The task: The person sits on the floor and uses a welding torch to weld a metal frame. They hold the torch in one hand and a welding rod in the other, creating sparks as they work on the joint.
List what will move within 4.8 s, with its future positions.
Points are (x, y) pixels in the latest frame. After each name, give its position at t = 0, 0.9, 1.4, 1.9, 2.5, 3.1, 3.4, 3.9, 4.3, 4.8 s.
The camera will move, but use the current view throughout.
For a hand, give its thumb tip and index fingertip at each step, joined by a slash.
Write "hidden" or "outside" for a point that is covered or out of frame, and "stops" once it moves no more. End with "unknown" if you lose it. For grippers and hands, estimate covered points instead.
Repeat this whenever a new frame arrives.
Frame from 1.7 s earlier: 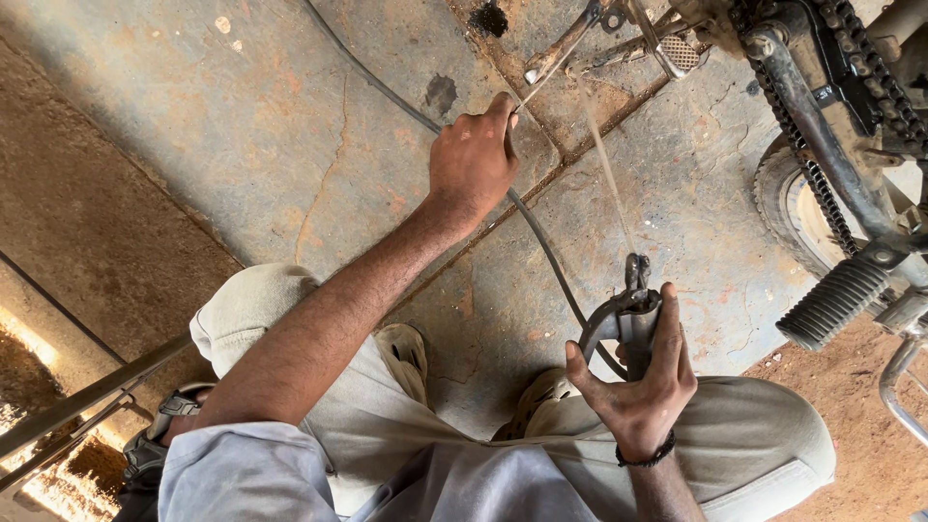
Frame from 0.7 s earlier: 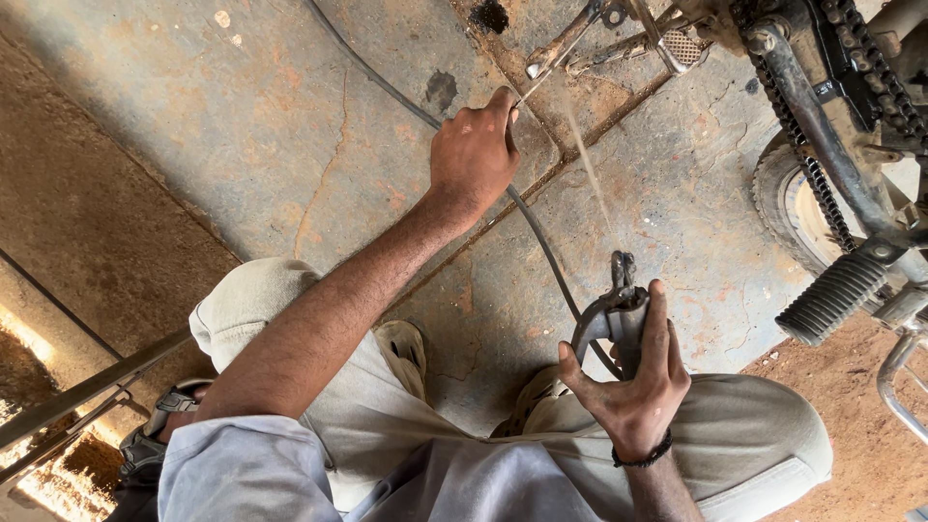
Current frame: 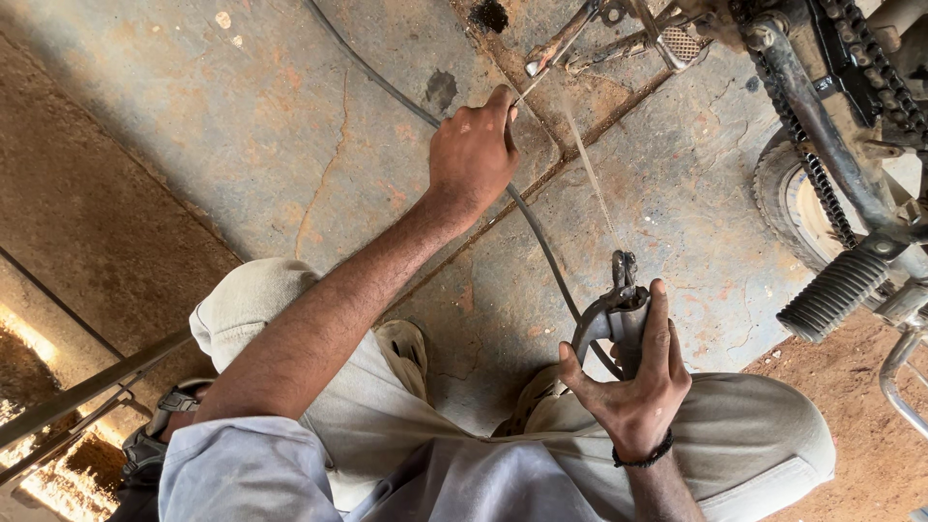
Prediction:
left hand: (504, 126)/(503, 111) (504, 133)/(503, 105) (523, 139)/(502, 124) (511, 114)/(504, 113) (506, 125)/(505, 101) stops

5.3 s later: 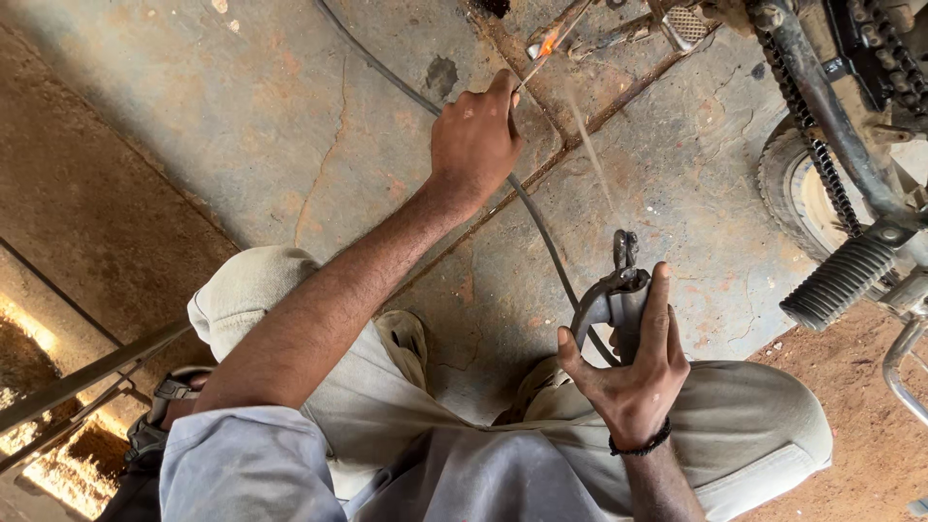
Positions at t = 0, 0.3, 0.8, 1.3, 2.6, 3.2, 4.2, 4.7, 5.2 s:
black welding electrode holder: (621, 297) (621, 296) (621, 296) (623, 293) (635, 277) (633, 268) (631, 261) stops
left hand: (504, 119)/(502, 96) (510, 121)/(501, 94) (505, 121)/(503, 87) (516, 109)/(502, 83) (508, 107)/(500, 95) (492, 115)/(496, 84) (506, 110)/(494, 106) (495, 130)/(485, 110) (488, 209)/(463, 190)
right hand: (563, 326)/(671, 268) (563, 327)/(670, 268) (562, 324)/(670, 266) (563, 323)/(671, 264) (570, 298)/(689, 249) (569, 290)/(684, 239) (568, 286)/(682, 234) (566, 282)/(681, 230) (571, 277)/(663, 237)

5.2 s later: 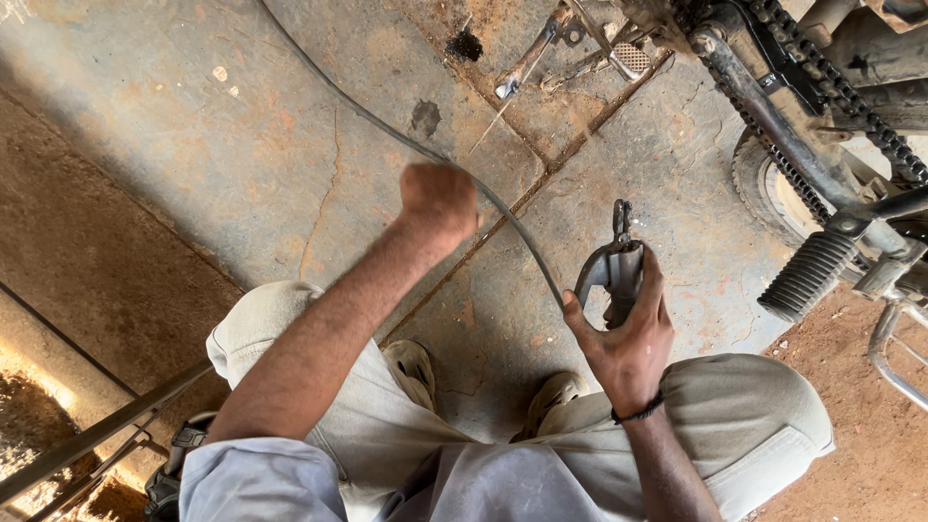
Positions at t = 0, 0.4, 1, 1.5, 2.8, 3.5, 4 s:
black welding electrode holder: (618, 268) (570, 275) (486, 215) (491, 219) stops
left hand: (482, 235)/(456, 220) (522, 285)/(500, 272) (510, 234)/(487, 231) (509, 234)/(486, 230) (509, 240)/(489, 237) stops
right hand: (566, 294)/(650, 247) (580, 248)/(569, 251) (557, 93)/(545, 76) (540, 30)/(538, 42) (540, 44)/(535, 50) (528, 32)/(534, 43) (526, 23)/(528, 30)

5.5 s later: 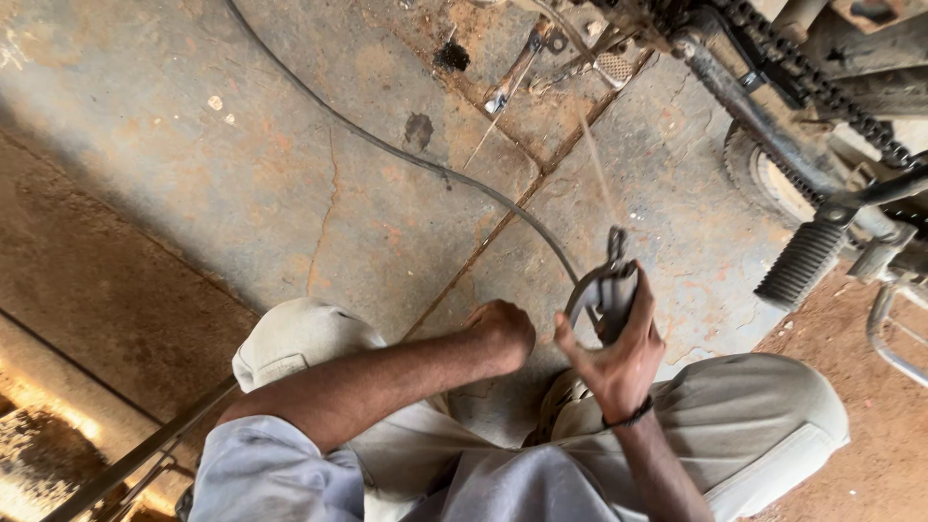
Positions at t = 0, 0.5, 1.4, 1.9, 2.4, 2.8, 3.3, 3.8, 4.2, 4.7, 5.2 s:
black welding electrode holder: (610, 290) (598, 263) (596, 269) (593, 265) (593, 265) (599, 263) (599, 270) (591, 265) (598, 269) (592, 264) (603, 267)
left hand: (489, 357)/(493, 331) (483, 354)/(503, 303) (504, 337)/(500, 321) (482, 354)/(504, 301) (481, 355)/(503, 299) (479, 353)/(507, 296) (478, 355)/(504, 298) (495, 345)/(498, 312) (483, 347)/(497, 312) (489, 347)/(499, 312) (495, 339)/(505, 303)
right hand: (561, 310)/(642, 268) (546, 292)/(641, 236) (545, 296)/(639, 239) (541, 293)/(633, 235) (540, 294)/(632, 236) (553, 293)/(635, 240) (549, 298)/(633, 248) (539, 296)/(623, 239) (547, 294)/(634, 240) (543, 293)/(626, 238) (548, 294)/(636, 241)

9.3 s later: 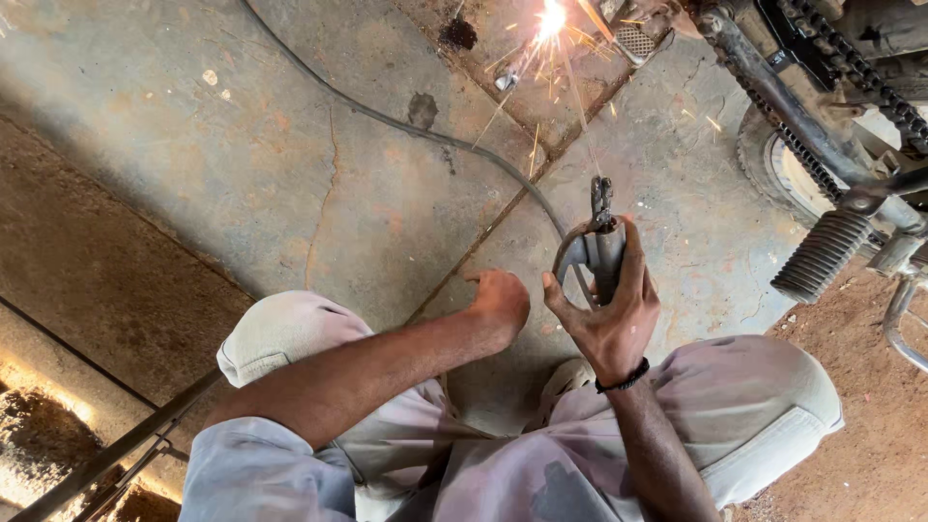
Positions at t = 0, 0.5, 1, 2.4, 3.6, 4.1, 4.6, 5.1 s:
black welding electrode holder: (599, 244) (596, 271) (588, 291) (596, 304) (669, 264) (698, 253) (699, 256) (688, 261)
left hand: (493, 332)/(499, 302) (480, 345)/(500, 297) (489, 348)/(503, 297) (491, 345)/(509, 290) (508, 328)/(520, 283) (514, 335)/(524, 286) (526, 230)/(523, 224) (493, 151)/(473, 136)
right hand: (543, 276)/(631, 216) (543, 298)/(628, 240) (538, 321)/(616, 260) (547, 334)/(631, 272) (630, 313)/(705, 234) (653, 297)/(729, 218) (651, 302)/(731, 223) (646, 305)/(720, 227)

